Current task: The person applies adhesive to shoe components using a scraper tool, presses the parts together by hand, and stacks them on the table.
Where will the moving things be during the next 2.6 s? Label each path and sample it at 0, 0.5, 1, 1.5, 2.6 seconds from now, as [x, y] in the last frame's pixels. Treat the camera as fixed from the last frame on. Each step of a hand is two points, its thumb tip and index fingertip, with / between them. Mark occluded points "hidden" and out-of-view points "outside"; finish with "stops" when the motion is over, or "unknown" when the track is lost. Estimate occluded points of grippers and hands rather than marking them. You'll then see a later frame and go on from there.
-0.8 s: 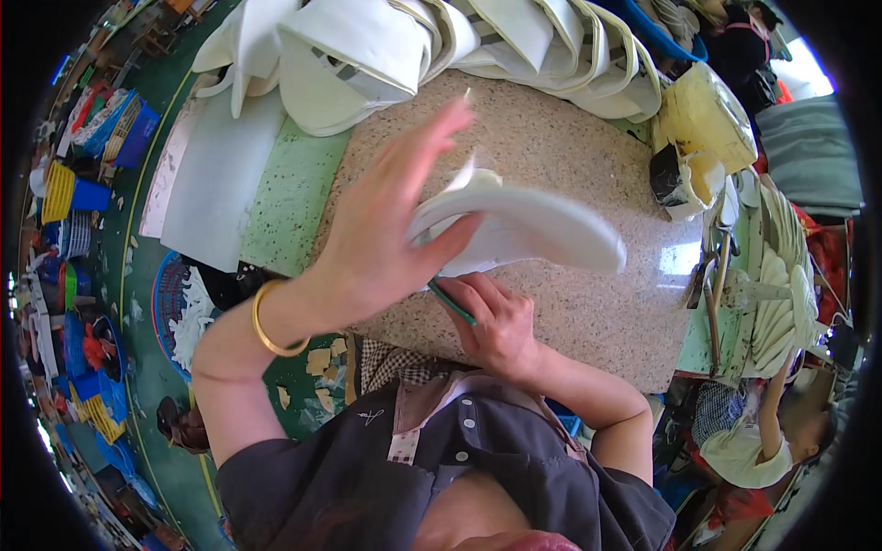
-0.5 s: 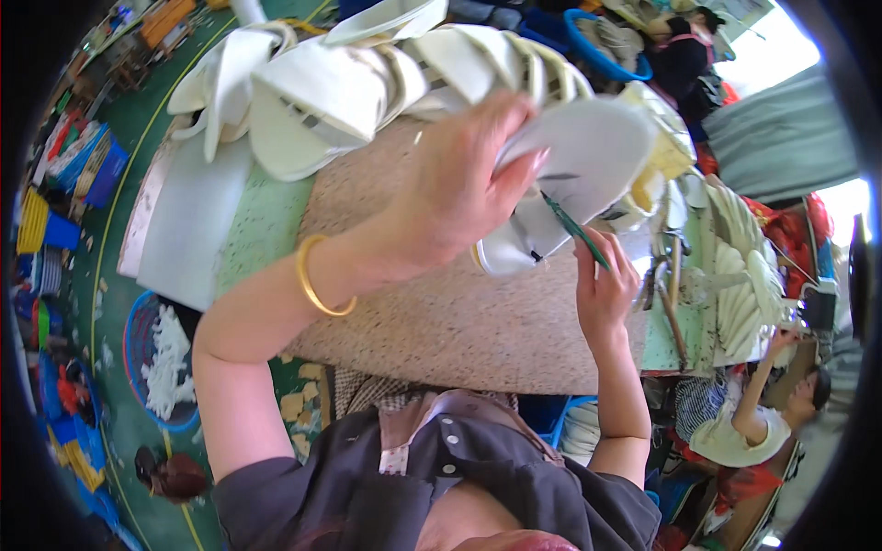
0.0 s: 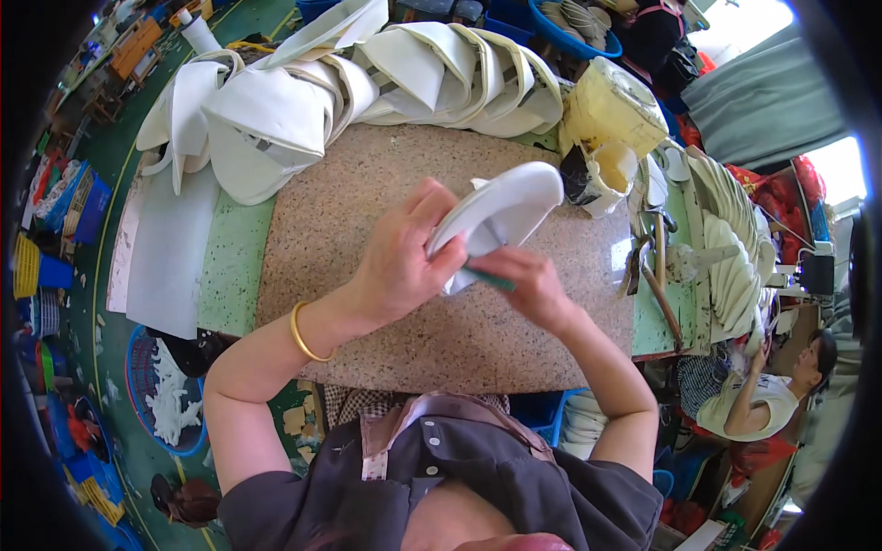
white shoe upper: [496, 220] [362, 265] [365, 250] [408, 229] [398, 239]
green adhesive scraper brush: [489, 278] [426, 303] [644, 172] [590, 201] [463, 277]
left hand: [457, 234]/[457, 218] [320, 306]/[300, 284] [300, 286]/[280, 264] [361, 267]/[340, 232] [356, 272]/[333, 223]
right hand: [508, 267]/[488, 254] [447, 308]/[439, 296] [643, 183]/[638, 187] [610, 187]/[605, 197] [490, 276]/[482, 268]

